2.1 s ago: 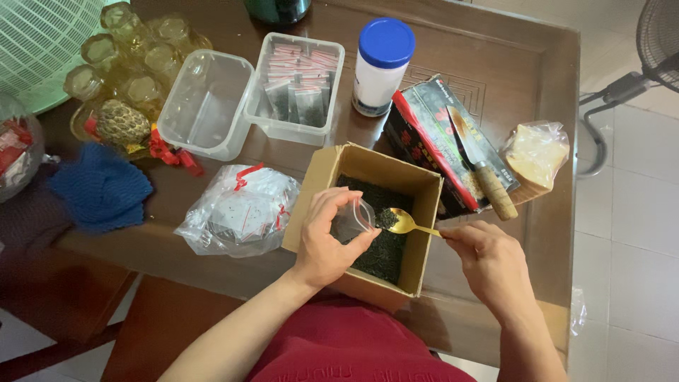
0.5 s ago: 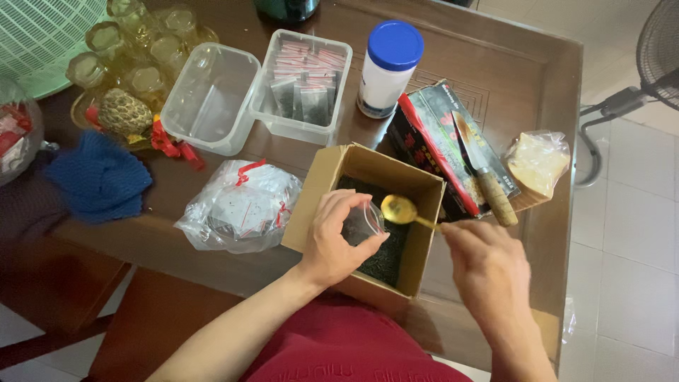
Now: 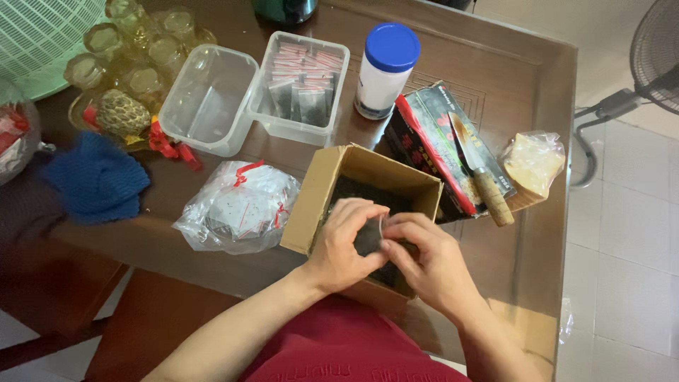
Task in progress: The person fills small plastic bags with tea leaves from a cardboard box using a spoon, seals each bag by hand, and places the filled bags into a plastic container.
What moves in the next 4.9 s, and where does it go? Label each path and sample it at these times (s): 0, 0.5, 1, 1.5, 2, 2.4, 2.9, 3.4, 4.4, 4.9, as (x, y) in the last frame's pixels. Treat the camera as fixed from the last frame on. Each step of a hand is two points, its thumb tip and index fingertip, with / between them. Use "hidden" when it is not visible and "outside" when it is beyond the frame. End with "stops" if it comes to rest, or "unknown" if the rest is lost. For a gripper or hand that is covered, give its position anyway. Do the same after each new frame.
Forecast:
small clear zip bag: (371, 232) (383, 227) (375, 238) (371, 232) (378, 223) (386, 194) (328, 118) (328, 121) hidden hidden
left hand: (390, 245)/(382, 208) (377, 244)/(379, 233) (377, 243)/(382, 238) (374, 243)/(381, 233) (376, 246)/(381, 237) (356, 214)/(358, 202) (325, 128)/(322, 116) (322, 144)/(319, 133) (254, 211)/(255, 205) (303, 216)/(297, 209)
right hand: (390, 246)/(391, 232) (406, 217)/(406, 214) (393, 220)/(391, 219) (401, 217)/(396, 209) (405, 210)/(403, 201) (416, 184)/(414, 177) (338, 99)/(336, 99) (334, 126)/(333, 99) (313, 216)/(302, 184) (315, 225)/(313, 209)

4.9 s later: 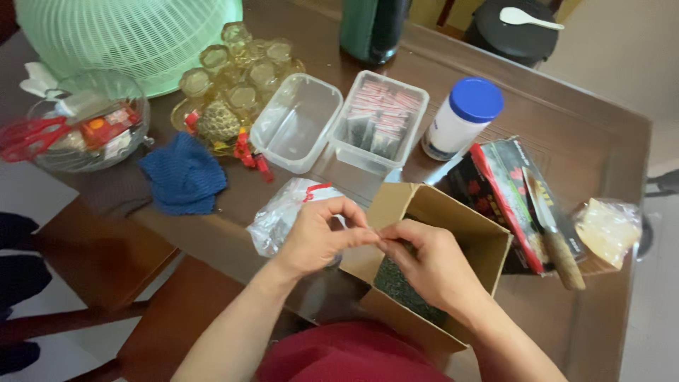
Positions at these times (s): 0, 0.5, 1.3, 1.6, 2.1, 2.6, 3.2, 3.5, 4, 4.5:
gold metal spoon: (495, 287) (495, 287) (495, 287) hidden hidden hidden (462, 259) (464, 260) (469, 263) (475, 266)
small clear zip bag: (370, 236) (437, 257) (423, 244) (418, 230) (408, 224) stops
left hand: (370, 238)/(362, 231) (446, 281)/(449, 238) (432, 262)/(425, 227) (428, 248)/(419, 212) (420, 237)/(406, 204) stops
right hand: (381, 249)/(379, 233) (443, 271)/(450, 276) (452, 257)/(457, 241) (449, 276)/(447, 274) (442, 259)/(441, 255) (441, 263)/(434, 259) (467, 280)/(462, 277) (464, 267)/(457, 262) (438, 269)/(428, 264) (490, 275)/(477, 268)

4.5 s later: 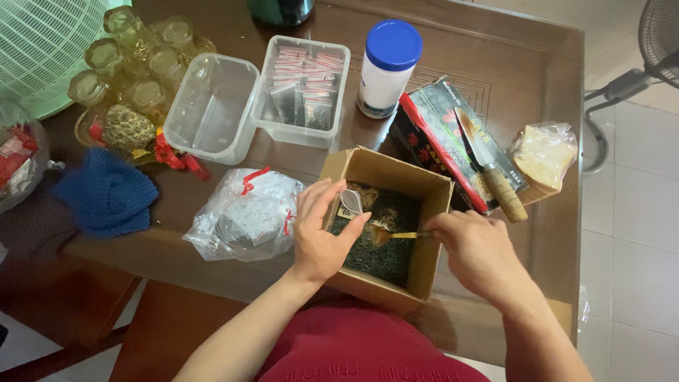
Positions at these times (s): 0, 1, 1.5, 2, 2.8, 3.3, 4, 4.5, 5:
gold metal spoon: (401, 236) (428, 218) (418, 222) (415, 219) (383, 228) (381, 229) (386, 242) (418, 241) (427, 224)
small clear zip bag: (349, 203) (367, 220) (371, 221) (367, 223) (361, 211) (360, 210) (359, 205) (361, 212) (364, 222)
left hand: (363, 216)/(341, 182) (378, 233)/(365, 196) (382, 236)/(366, 204) (379, 235)/(364, 203) (374, 223)/(357, 191) (373, 223)/(358, 191) (371, 219)/(355, 187) (373, 224)/(357, 191) (375, 233)/(362, 199)
right hand: (441, 233)/(429, 228) (475, 228)/(466, 221) (461, 237)/(457, 227) (461, 238)/(457, 230) (395, 249)/(391, 244) (393, 247)/(387, 243) (403, 241)/(396, 239) (463, 247)/(458, 242) (475, 239)/(472, 229)

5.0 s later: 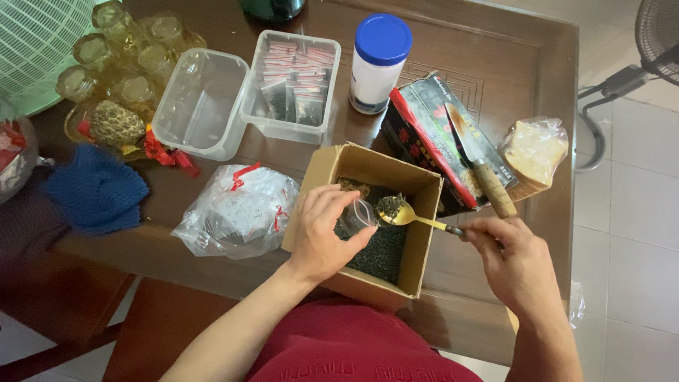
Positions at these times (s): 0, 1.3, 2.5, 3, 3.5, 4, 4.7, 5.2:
gold metal spoon: (420, 220) (355, 246) stops
small clear zip bag: (359, 218) (367, 226) (383, 235) (387, 212) (322, 102) (325, 111) hidden hidden
left hand: (369, 229)/(356, 195) (380, 238)/(367, 205) (379, 230)/(391, 229) (369, 224)/(375, 216) (318, 123)/(315, 118) (314, 139)/(317, 138) (316, 162)/(308, 151) (274, 235)/(257, 211)
right hand: (469, 234)/(467, 224) (406, 234)/(403, 222) (400, 213)/(399, 190) (410, 194)/(409, 180) (343, 80)/(340, 76) (340, 105)/(333, 102) (317, 143)/(310, 137) (305, 228)/(308, 221)

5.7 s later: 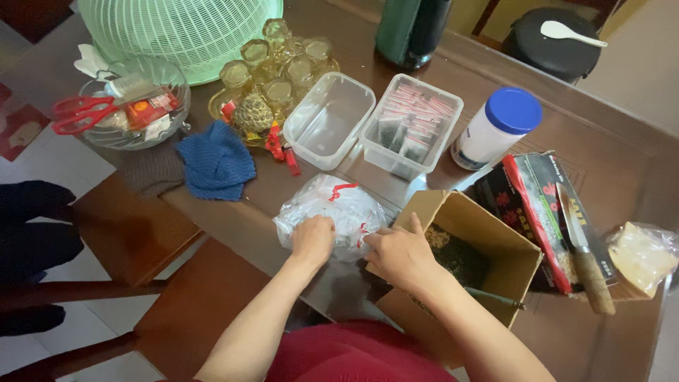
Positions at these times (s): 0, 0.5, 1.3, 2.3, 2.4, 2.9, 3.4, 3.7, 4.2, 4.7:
gold metal spoon: (480, 294) (480, 294) (480, 294) hidden hidden hidden (441, 261) (476, 252) (431, 269) (469, 274)
small clear zip bag: hidden hidden (380, 212) (453, 265) (453, 264) (453, 260) (440, 227) stops
left hand: (330, 231)/(331, 231) (339, 224)/(332, 226) (358, 215)/(351, 212) (461, 286)/(466, 248) (463, 281)/(463, 245) (462, 284)/(461, 241) (450, 245)/(447, 207) stops
right hand: (370, 260)/(367, 242) (377, 245)/(378, 234) (406, 230)/(404, 209) (465, 280)/(487, 260) (467, 278)/(489, 259) (448, 292)/(460, 265) (453, 275)/(447, 275) (437, 260)/(438, 259) (446, 274)/(431, 270) (489, 279)/(481, 272)

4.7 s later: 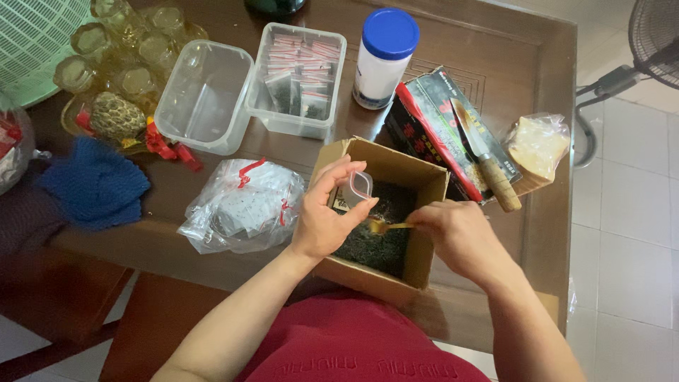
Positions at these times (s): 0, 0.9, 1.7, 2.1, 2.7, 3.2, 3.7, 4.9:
gold metal spoon: (401, 226) (420, 197) (393, 230) (381, 232) (368, 235) (397, 231) (430, 217) (431, 199)
small clear zip bag: (358, 188) (367, 201) (362, 192) (361, 192) (359, 192) (358, 193) (361, 202) (367, 205)
left hand: (371, 203)/(360, 165) (378, 218)/(370, 181) (374, 207)/(362, 172) (373, 205)/(361, 171) (371, 205)/(360, 171) (372, 204)/(361, 169) (373, 218)/(364, 181) (380, 218)/(370, 184)
right hand: (420, 225)/(411, 221) (450, 215)/(441, 203) (424, 235)/(415, 233) (376, 230)/(376, 228) (377, 232)/(377, 233) (417, 231)/(408, 228) (457, 228)/(450, 217) (459, 213)/(453, 202)

